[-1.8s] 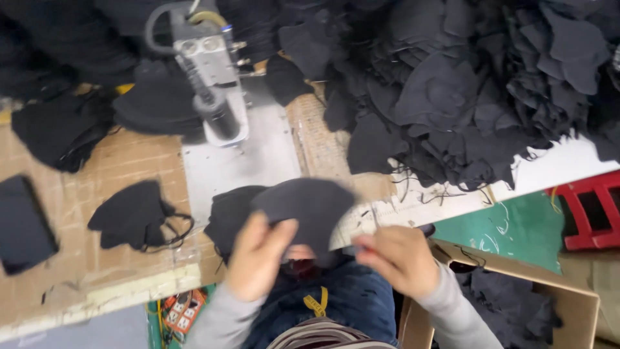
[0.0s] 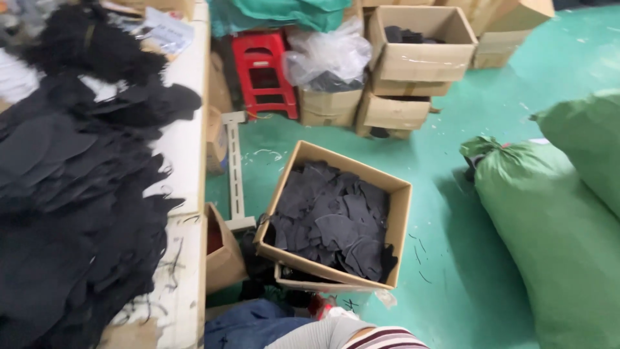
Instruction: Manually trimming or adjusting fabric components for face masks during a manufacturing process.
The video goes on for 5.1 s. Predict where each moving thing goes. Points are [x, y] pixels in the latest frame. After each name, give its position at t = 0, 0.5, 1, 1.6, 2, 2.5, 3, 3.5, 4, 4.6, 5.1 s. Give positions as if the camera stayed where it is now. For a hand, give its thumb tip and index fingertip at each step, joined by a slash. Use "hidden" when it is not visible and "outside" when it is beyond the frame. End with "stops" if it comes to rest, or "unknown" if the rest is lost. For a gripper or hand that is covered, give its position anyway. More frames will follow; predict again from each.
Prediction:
red thread snips: hidden hidden outside outside outside outside outside outside outside [92, 300] [66, 311]
black face mask: hidden hidden hidden hidden hidden hidden hidden hidden [43, 269] [45, 278] outside

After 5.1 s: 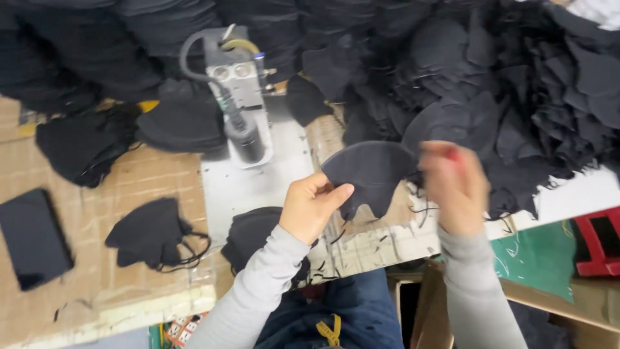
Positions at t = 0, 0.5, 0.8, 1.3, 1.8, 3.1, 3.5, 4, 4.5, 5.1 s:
red thread snips: [453, 158] [366, 240] [367, 260] [384, 257] [378, 259] [470, 176] [378, 243] [368, 247] [394, 246] [383, 254]
black face mask: [370, 173] [356, 192] [358, 206] [333, 215] [335, 222] hidden hidden hidden hidden hidden
black face mask: hidden [442, 134] [442, 134] [442, 134] [442, 134] [377, 186] [366, 189] [361, 191] [347, 203] [337, 206]
left hand: [350, 194]/[346, 193] [346, 213]/[348, 202] [343, 222]/[346, 202] [314, 214]/[322, 198] [314, 221]/[321, 209] [355, 208]/[356, 208] [358, 213]/[362, 206] [357, 217]/[357, 208] [335, 218]/[337, 198] [321, 214]/[327, 198]
right hand: [435, 170]/[426, 159] [366, 254]/[370, 227] [368, 268]/[372, 244] [384, 265]/[387, 240] [374, 273]/[380, 245] [458, 184]/[451, 171] [375, 253]/[377, 227] [369, 255]/[371, 230] [392, 264]/[391, 240] [381, 265]/[383, 236]

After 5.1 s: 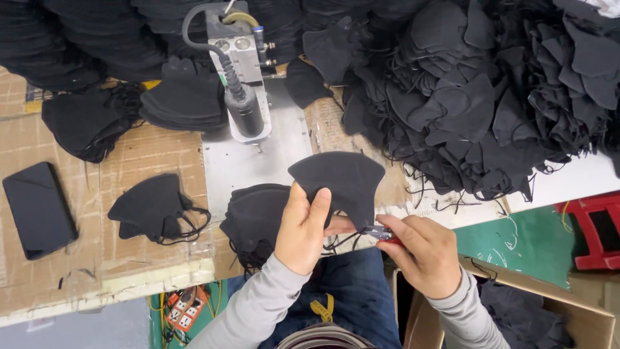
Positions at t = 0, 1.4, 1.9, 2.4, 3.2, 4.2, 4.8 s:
red thread snips: [383, 233] [472, 110] [454, 101] [490, 171] [456, 228] [482, 265] [465, 305]
black face mask: hidden hidden hidden [443, 162] [413, 228] [434, 239] [440, 279]
right hand: [380, 244]/[383, 215] [458, 114]/[488, 109] [441, 104]/[445, 98] [467, 171]/[476, 183] [436, 230]/[440, 223] [456, 256]/[461, 252] [449, 298]/[458, 293]

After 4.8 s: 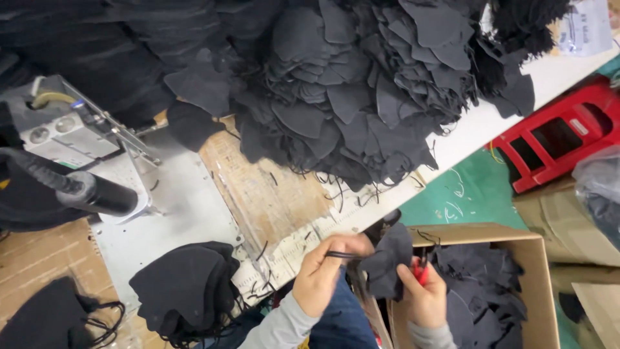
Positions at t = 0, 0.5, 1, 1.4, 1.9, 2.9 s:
red thread snips: [420, 269] [497, 348] [465, 153] [335, 215] [319, 191] [319, 191]
black face mask: [387, 260] [461, 343] hidden hidden hidden hidden
stack of black face masks: [186, 289] [186, 289] [186, 289] [177, 278] [176, 288] [207, 292]
left hand: [347, 253]/[358, 255] [340, 284]/[334, 295] [281, 295]/[292, 275] [182, 264]/[176, 242] [217, 280]/[203, 258] [216, 279]/[209, 265]
right hand: [406, 269]/[412, 261] [487, 335]/[502, 345] [450, 148]/[455, 145] [330, 217]/[335, 201] [217, 236]/[220, 212] [267, 226]/[258, 210]

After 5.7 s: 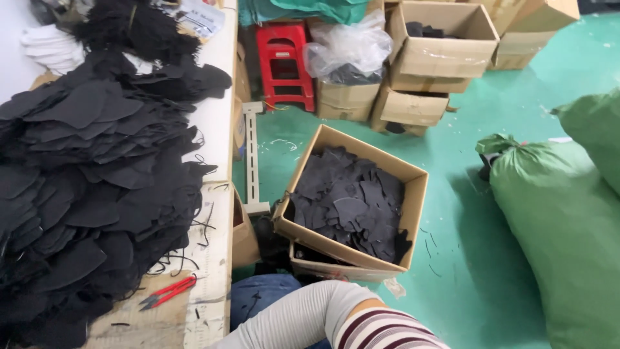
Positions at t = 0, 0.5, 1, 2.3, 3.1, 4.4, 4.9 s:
black face mask: hidden hidden hidden [99, 253] [168, 315] outside outside

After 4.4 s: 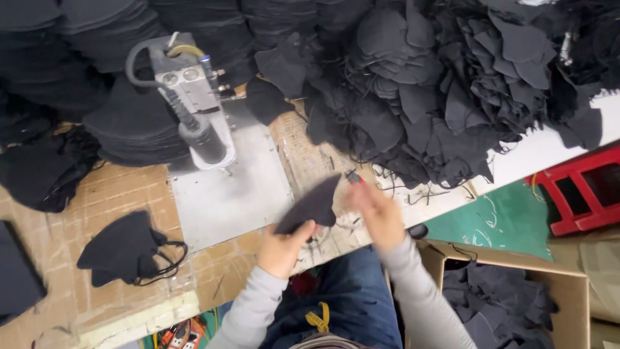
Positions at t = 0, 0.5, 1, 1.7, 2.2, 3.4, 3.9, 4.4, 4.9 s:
black face mask: [312, 207] [323, 202] [475, 234] hidden hidden hidden hidden hidden hidden
black face mask: hidden hidden [378, 126] [380, 130] [382, 192] [282, 202] stops
bunch of black face masks: hidden hidden hidden hidden [365, 114] [358, 124] [337, 162] [344, 158] [398, 109]
left hand: [312, 227]/[314, 220] [320, 225]/[326, 212] [352, 293]/[355, 300] [328, 306]/[328, 286] [344, 192]/[346, 181] [344, 146]/[327, 126] [323, 162]/[329, 142] [338, 150]/[339, 133] [272, 133]/[273, 123]
right hand: [349, 204]/[347, 191] [365, 193]/[355, 180] [493, 245]/[492, 250] [384, 165]/[386, 143] [419, 208]/[417, 196] [355, 160]/[356, 151] [353, 158]/[352, 137] [352, 155]/[355, 140] [428, 111]/[429, 102]

